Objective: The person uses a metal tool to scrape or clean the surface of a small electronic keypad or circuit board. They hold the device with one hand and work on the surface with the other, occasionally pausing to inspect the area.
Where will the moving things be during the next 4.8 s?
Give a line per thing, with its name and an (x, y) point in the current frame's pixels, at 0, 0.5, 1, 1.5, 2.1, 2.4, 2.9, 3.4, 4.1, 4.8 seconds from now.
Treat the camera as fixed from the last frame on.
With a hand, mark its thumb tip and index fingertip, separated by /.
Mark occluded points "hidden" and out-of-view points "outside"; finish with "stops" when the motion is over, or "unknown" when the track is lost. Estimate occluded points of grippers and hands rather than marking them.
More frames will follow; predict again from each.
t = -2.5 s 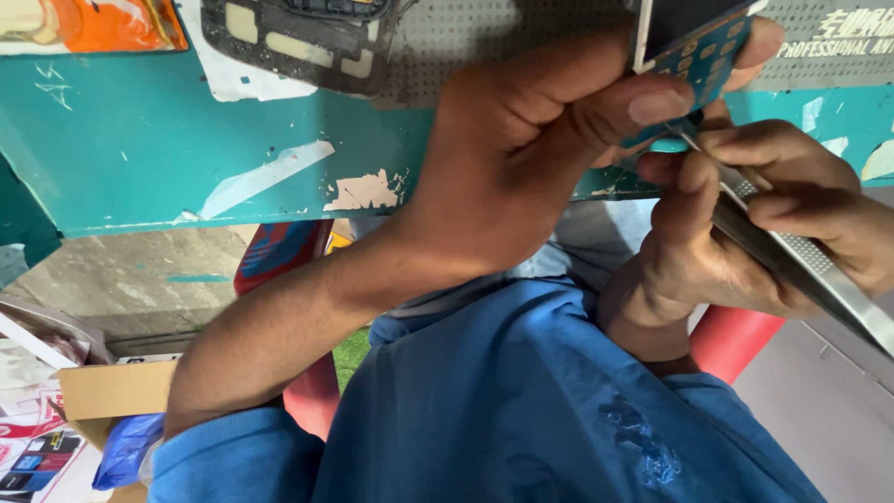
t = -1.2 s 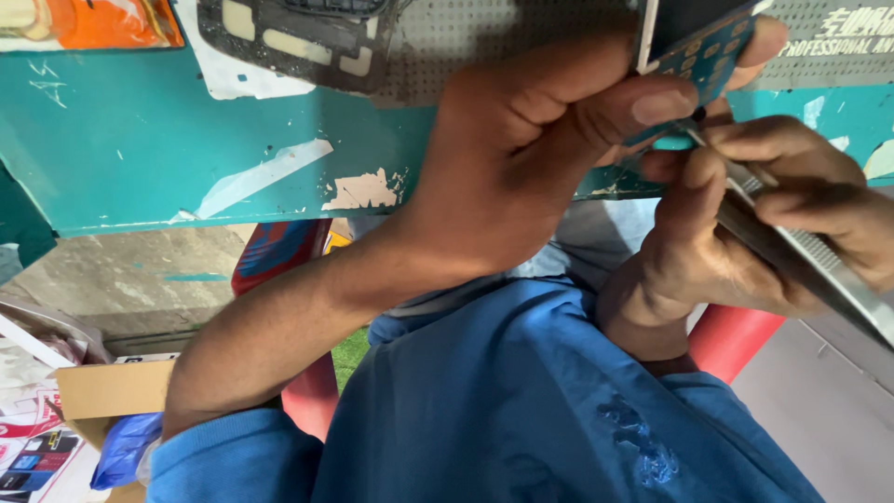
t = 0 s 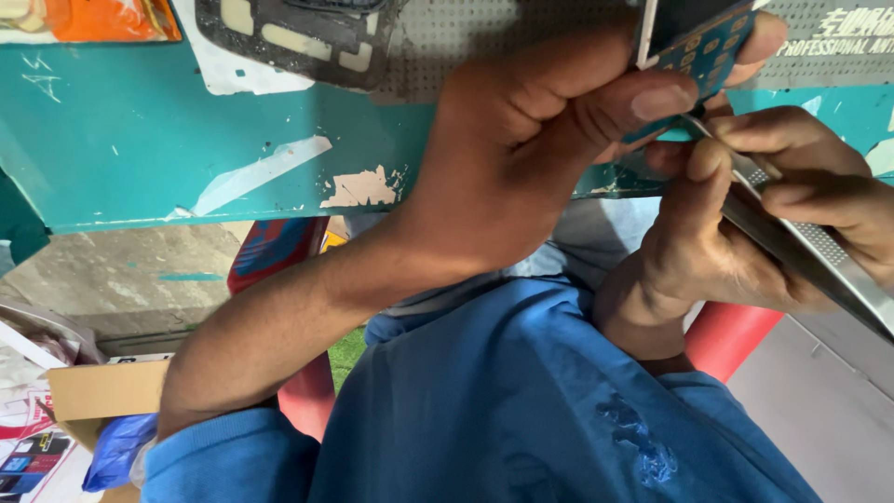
blue phone circuit board with screen: (697, 45) (701, 43) (701, 40) (698, 41) (696, 47) (694, 44) (689, 56) (681, 60) (687, 51) (693, 47)
long metal tweezers: (809, 243) (811, 245) (813, 242) (813, 244) (807, 236) (807, 236) (795, 238) (785, 234) (791, 232) (794, 232)
left hand: (656, 102)/(687, 69) (664, 97)/(689, 85) (668, 94)/(694, 83) (655, 97)/(679, 92) (663, 99)/(681, 99) (660, 99)/(683, 87) (655, 104)/(670, 114) (652, 103)/(666, 119) stops
right hand: (728, 118)/(750, 144) (728, 128)/(771, 150) (725, 120)/(758, 134) (718, 127)/(768, 137) (722, 121)/(749, 134) (717, 127)/(746, 135) (712, 126)/(742, 144) (704, 126)/(755, 150) (708, 122)/(739, 131) (713, 126)/(748, 145)

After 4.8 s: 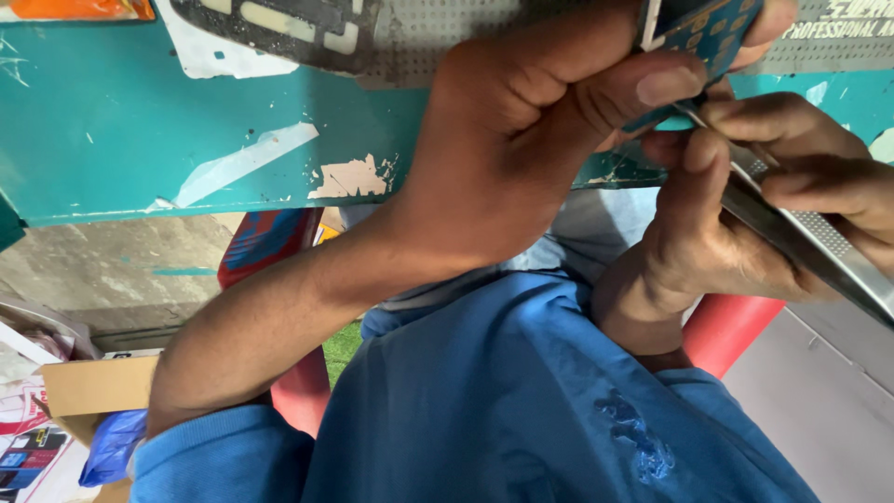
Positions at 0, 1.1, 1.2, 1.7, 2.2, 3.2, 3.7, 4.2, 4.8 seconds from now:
blue phone circuit board with screen: (701, 28) (691, 31) (691, 29) (685, 26) (594, 97) (628, 142) outside outside outside
long metal tweezers: (806, 226) (797, 223) (796, 222) (797, 225) (757, 290) (711, 253) outside outside outside
left hand: (665, 81)/(669, 110) (665, 82)/(672, 98) (664, 78)/(678, 90) (658, 76)/(672, 94) (588, 157)/(620, 140) (620, 200)/(676, 160) (759, 34)/outside outside outside
right hand: (722, 115)/(759, 135) (710, 118)/(773, 141) (709, 113)/(764, 134) (701, 118)/(768, 147) (624, 213)/(662, 234) (621, 224)/(642, 230) (738, 143)/(830, 125) (696, 71)/(767, 31) outside

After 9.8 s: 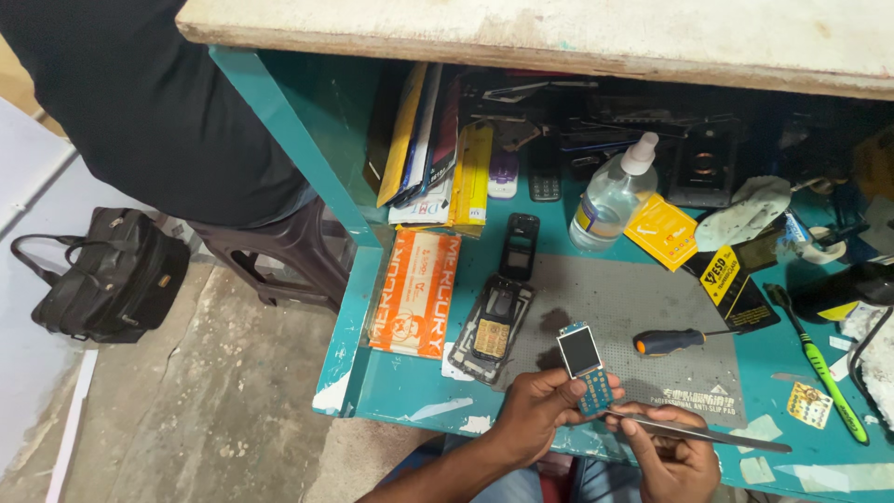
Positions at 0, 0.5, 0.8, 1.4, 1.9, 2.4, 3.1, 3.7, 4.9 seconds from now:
long metal tweezers: (700, 433) (697, 433) (697, 433) (691, 432) (692, 433) (694, 433) (710, 452) (727, 481) (707, 469)
right hand: (632, 425)/(652, 410) (630, 425)/(650, 411) (629, 426)/(650, 411) (621, 427)/(650, 412) (622, 428)/(650, 413) (625, 425)/(655, 414) (629, 433)/(675, 429) (637, 432)/(690, 452) (622, 412)/(672, 432)

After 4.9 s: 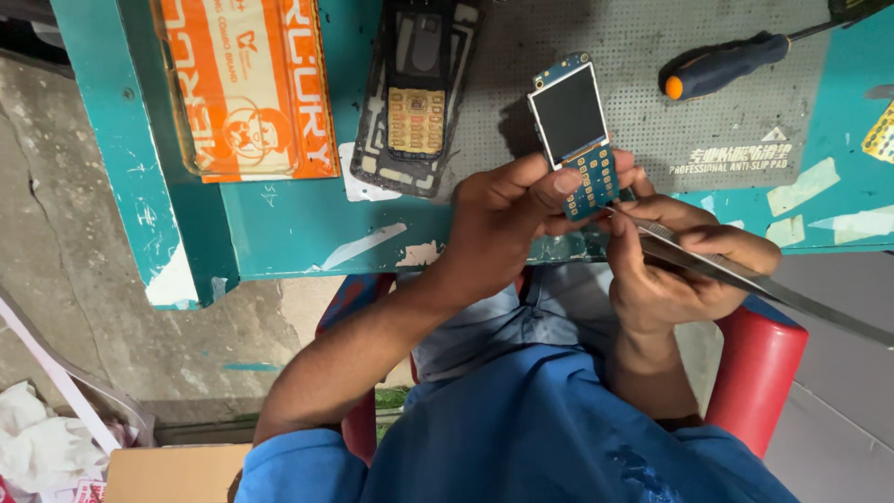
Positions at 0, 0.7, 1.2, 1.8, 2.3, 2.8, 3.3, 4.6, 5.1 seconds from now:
long metal tweezers: (747, 279) (730, 278) (720, 270) (717, 258) (718, 267) stops
left hand: (568, 177)/(607, 162) (564, 179)/(598, 163) (561, 180)/(593, 167) (565, 177)/(594, 167) (561, 177)/(593, 164) (561, 179)/(588, 166) (563, 178)/(588, 164) (565, 174)/(593, 161) (566, 173)/(596, 160)
right hand: (623, 210)/(700, 233) (613, 209)/(683, 230) (605, 203)/(675, 224) (601, 203)/(667, 217) (603, 207)/(668, 223) (599, 203)/(666, 223) (601, 203)/(666, 222) (605, 201)/(674, 220) (603, 203)/(674, 220)

